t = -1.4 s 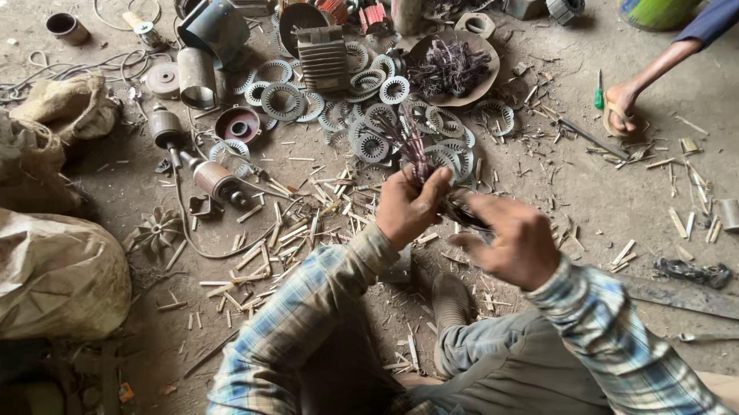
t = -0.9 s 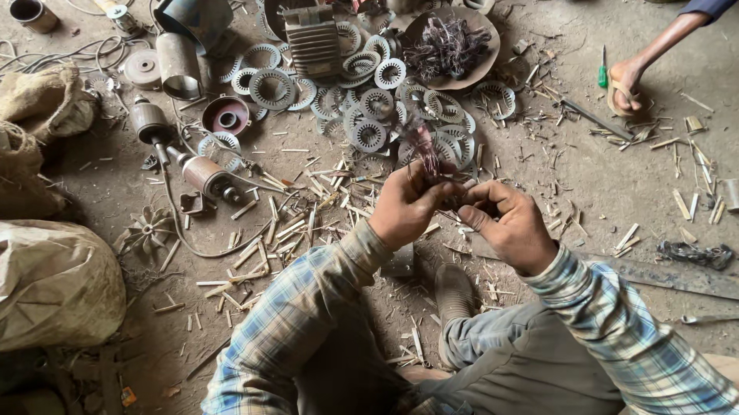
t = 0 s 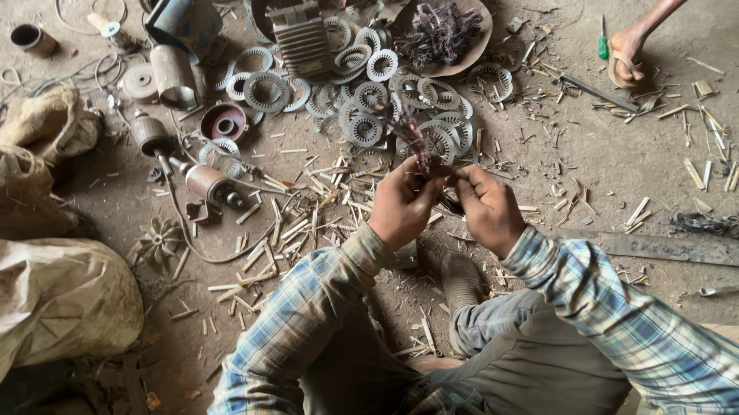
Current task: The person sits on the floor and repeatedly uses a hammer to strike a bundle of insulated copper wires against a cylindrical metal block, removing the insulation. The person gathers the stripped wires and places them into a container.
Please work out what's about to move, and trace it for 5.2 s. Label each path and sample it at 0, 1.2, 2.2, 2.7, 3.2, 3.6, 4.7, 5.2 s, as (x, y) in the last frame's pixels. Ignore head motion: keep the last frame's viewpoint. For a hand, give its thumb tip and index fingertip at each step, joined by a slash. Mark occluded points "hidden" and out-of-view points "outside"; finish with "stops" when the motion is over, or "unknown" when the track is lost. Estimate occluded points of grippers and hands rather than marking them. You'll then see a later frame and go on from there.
bundle of dark red copper wires: (425, 161) (451, 170) (437, 169) (416, 195) (415, 257) (412, 259) (419, 247) (424, 236)
hammer with dark handle: hidden hidden hidden (476, 191) (476, 191) (476, 191) (488, 199) (431, 241)
left hand: (436, 184)/(440, 170) (462, 195)/(467, 177) (441, 173)/(453, 170) (425, 238)/(426, 210) (403, 271)/(396, 267) (400, 276)/(389, 277) (409, 276)/(409, 283) (411, 273)/(410, 281)
right hand: (458, 182)/(448, 185) (497, 232)/(505, 218) (449, 233)/(475, 184) (478, 217)/(476, 217) (439, 237)/(444, 234) (427, 231)/(423, 217) (494, 224)/(496, 226) (457, 252)/(454, 241)

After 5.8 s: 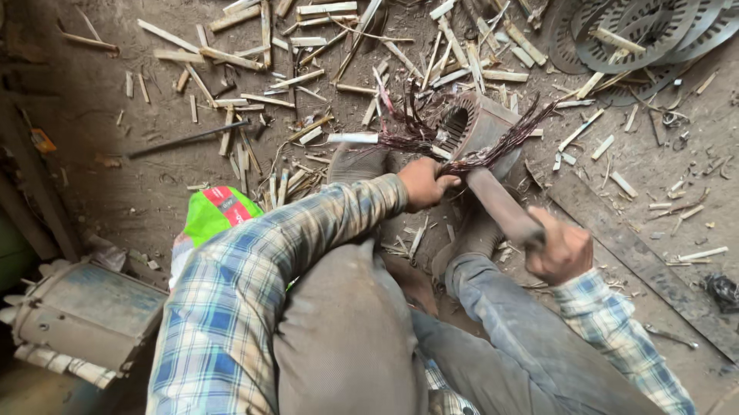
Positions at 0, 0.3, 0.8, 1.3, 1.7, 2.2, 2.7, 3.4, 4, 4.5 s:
bundle of dark red copper wires: (491, 153) (495, 153) (489, 150) (493, 153) (497, 151) (506, 146) (494, 149) (638, 121) outside outside
hammer with dark handle: (515, 216) (512, 218) (525, 182) (536, 212) (525, 218) (507, 191) (524, 170) (625, 190) stops
left hand: (455, 182)/(441, 188) (452, 180)/(440, 181) (459, 181)/(446, 189) (460, 183)/(441, 193) (455, 195)/(450, 202) (455, 194)/(448, 192) (454, 196)/(445, 197) (497, 170)/(505, 156) outside outside
right hand: (535, 222)/(534, 202) (524, 222)/(529, 212) (536, 216)/(545, 197) (552, 233)/(573, 207) (531, 223)/(540, 209) (524, 223)/(539, 200) (536, 210)/(547, 187) (663, 214)/(708, 179) outside outside

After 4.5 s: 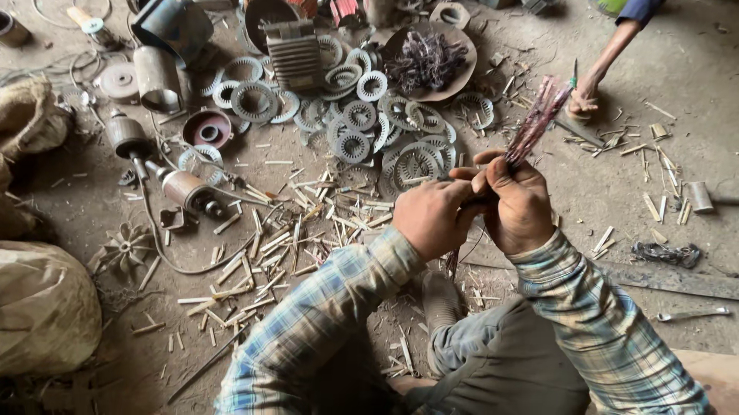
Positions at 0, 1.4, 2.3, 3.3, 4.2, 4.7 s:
bundle of dark red copper wires: (512, 159) (553, 160) (582, 169) (469, 192) (449, 193) (458, 194)
left hand: (479, 208)/(471, 197) (492, 211)/(480, 209) (495, 216)/(482, 184) (442, 201)/(423, 225) (422, 183)/(451, 210) (437, 185)/(449, 219)
right hand: (500, 160)/(484, 158) (552, 143)/(539, 138) (598, 150)/(559, 147) (503, 203)/(513, 177) (472, 188)/(466, 181) (472, 207)/(467, 162)

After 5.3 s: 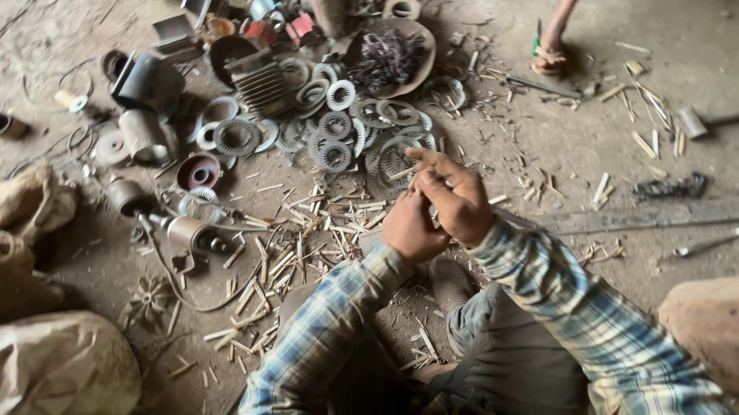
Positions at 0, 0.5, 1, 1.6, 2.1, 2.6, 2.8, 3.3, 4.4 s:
bundle of dark red copper wires: (430, 202) (449, 179) (473, 151) outside hidden hidden hidden hidden hidden
left hand: (445, 224)/(430, 186) (422, 196)/(414, 190) (486, 218)/(468, 162) (430, 230)/(424, 171) (372, 209)/(372, 196) (351, 261)/(347, 258) (361, 266)/(353, 241) (344, 267)/(332, 269) (350, 269)/(335, 277)
right hand: (428, 170)/(412, 167) (404, 160)/(392, 152) (471, 152)/(466, 140) outside unknown

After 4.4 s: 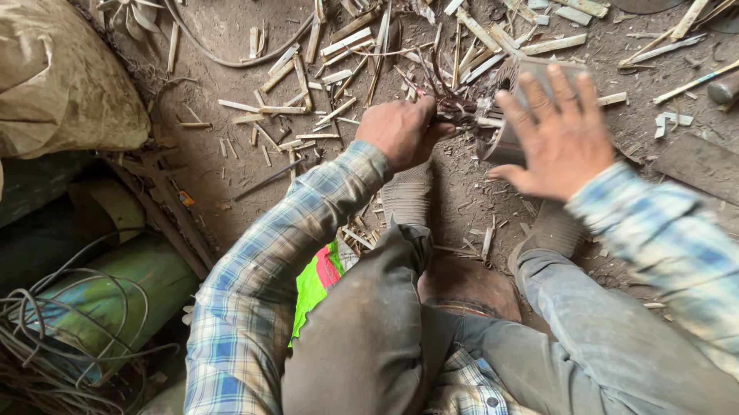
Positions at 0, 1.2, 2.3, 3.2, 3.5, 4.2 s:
thin copper wire strand: hidden hidden hidden hidden (198, 108) (490, 110)
left hand: (452, 128)/(421, 121) (439, 136)/(421, 138) (434, 169)/(438, 147) (336, 124)/(339, 132) (174, 138)/(182, 143) (447, 175)/(446, 188)
right hand: (497, 167)/(508, 86) (503, 170)/(495, 98) (509, 162)/(498, 77) (508, 162)/(498, 79) (508, 158)/(499, 76) (531, 137)/(511, 88)

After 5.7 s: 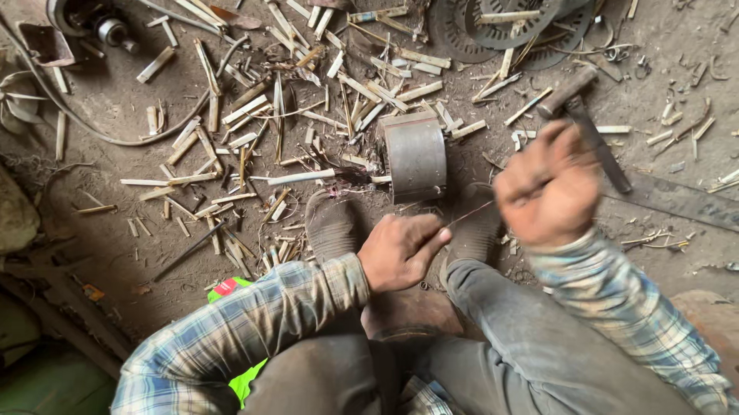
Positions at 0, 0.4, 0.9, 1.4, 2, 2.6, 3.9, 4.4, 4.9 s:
gray cylindrical stator core with windings: (415, 157) (415, 157) (415, 157) (415, 157) (398, 155) (403, 145) (412, 137) (405, 134) (411, 157)
thin copper wire strand: (471, 213) (465, 190) (456, 158) (438, 171) hidden hidden (413, 167) (405, 178) hidden
left hand: (443, 235)/(427, 242) (363, 192)/(378, 187) (423, 168)/(430, 144) (412, 180)/(403, 145) (368, 216)/(370, 207) (338, 219)/(360, 175) (400, 204)/(390, 202) (392, 211)/(383, 208) (326, 205)/(325, 184)
right hand: (586, 130)/(561, 131) (624, 126)/(602, 113) (457, 183)/(446, 165) (448, 191)/(442, 200) (392, 148)/(386, 138) (389, 124)/(383, 112) (390, 111)/(390, 101) (387, 109)/(389, 102) (486, 115)/(492, 100)

